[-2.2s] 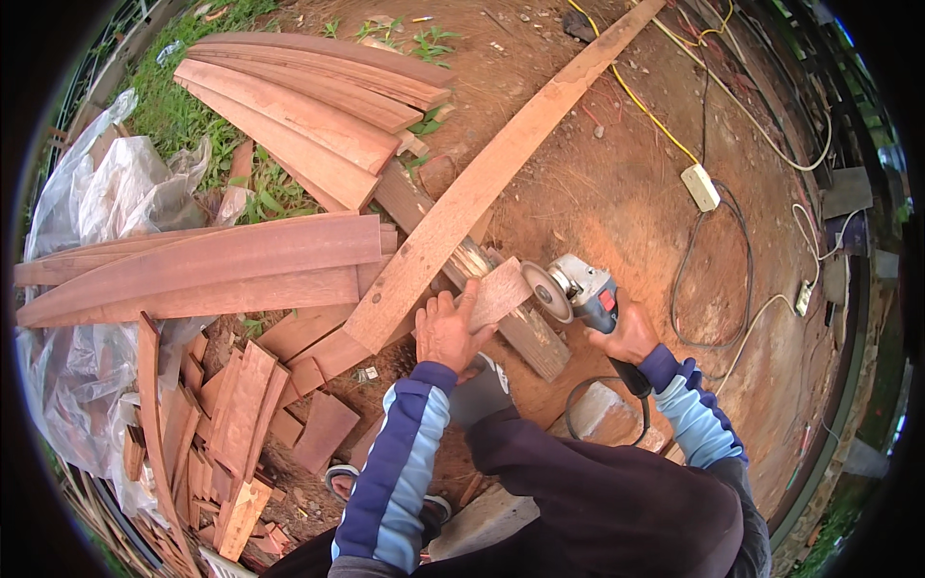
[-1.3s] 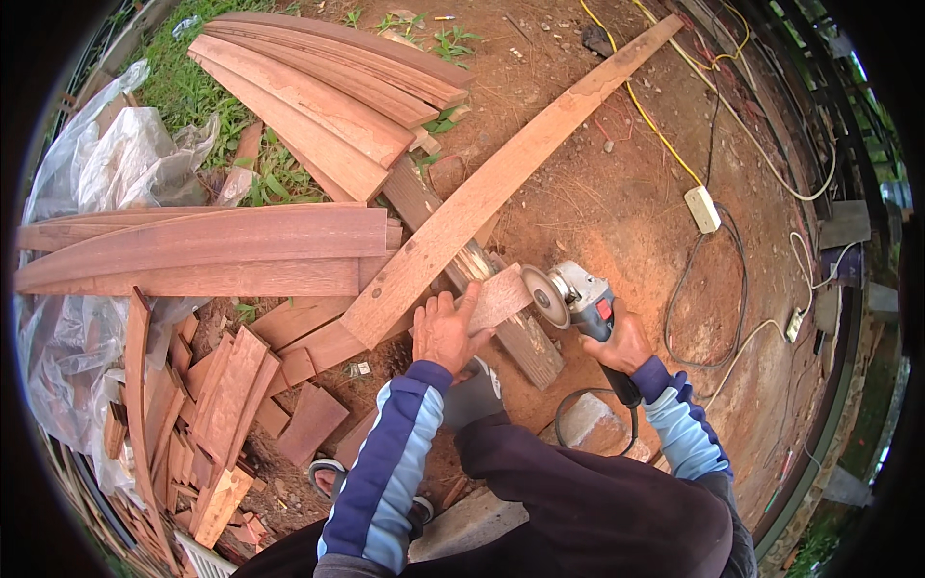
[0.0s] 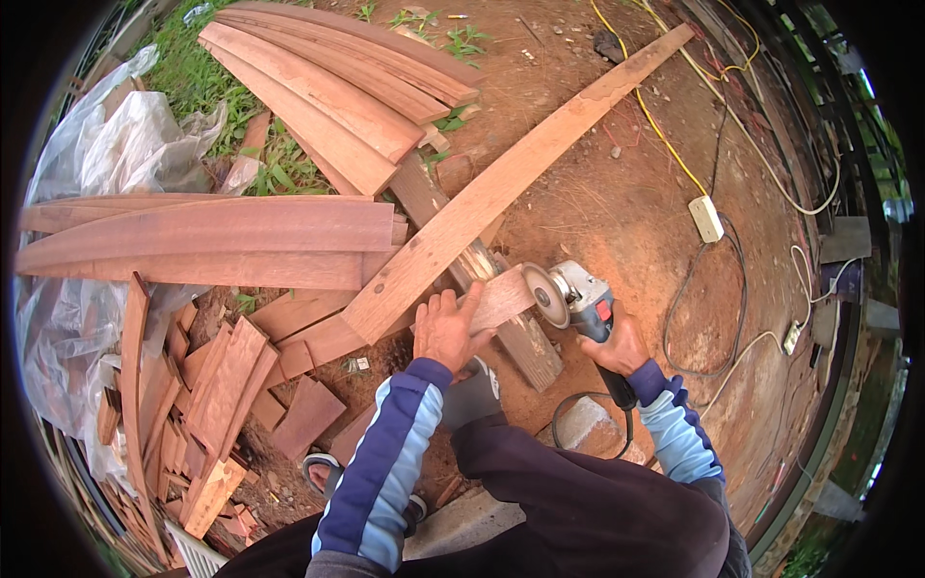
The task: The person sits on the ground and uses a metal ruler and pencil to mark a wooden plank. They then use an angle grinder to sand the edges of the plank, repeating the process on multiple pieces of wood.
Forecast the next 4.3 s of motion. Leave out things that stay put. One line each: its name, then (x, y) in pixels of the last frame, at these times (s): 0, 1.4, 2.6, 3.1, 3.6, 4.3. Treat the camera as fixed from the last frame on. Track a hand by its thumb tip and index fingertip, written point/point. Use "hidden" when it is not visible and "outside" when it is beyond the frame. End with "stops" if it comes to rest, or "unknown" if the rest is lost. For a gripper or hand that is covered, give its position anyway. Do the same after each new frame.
angle grinder: (585, 303) (589, 297) (588, 292) (587, 293) (599, 287) (613, 287)
short reddish wooden plank: (497, 301) (498, 300) (499, 299) (498, 301) (500, 301) (450, 324)
left hand: (488, 332)/(479, 282) (488, 331)/(479, 283) (491, 330)/(480, 282) (491, 330)/(480, 282) (487, 333)/(479, 282) (461, 364)/(423, 310)
right hand: (581, 337)/(605, 312) (581, 331)/(604, 302) (581, 326)/(603, 301) (581, 327)/(605, 302) (587, 318)/(611, 295) (607, 301)/(614, 290)

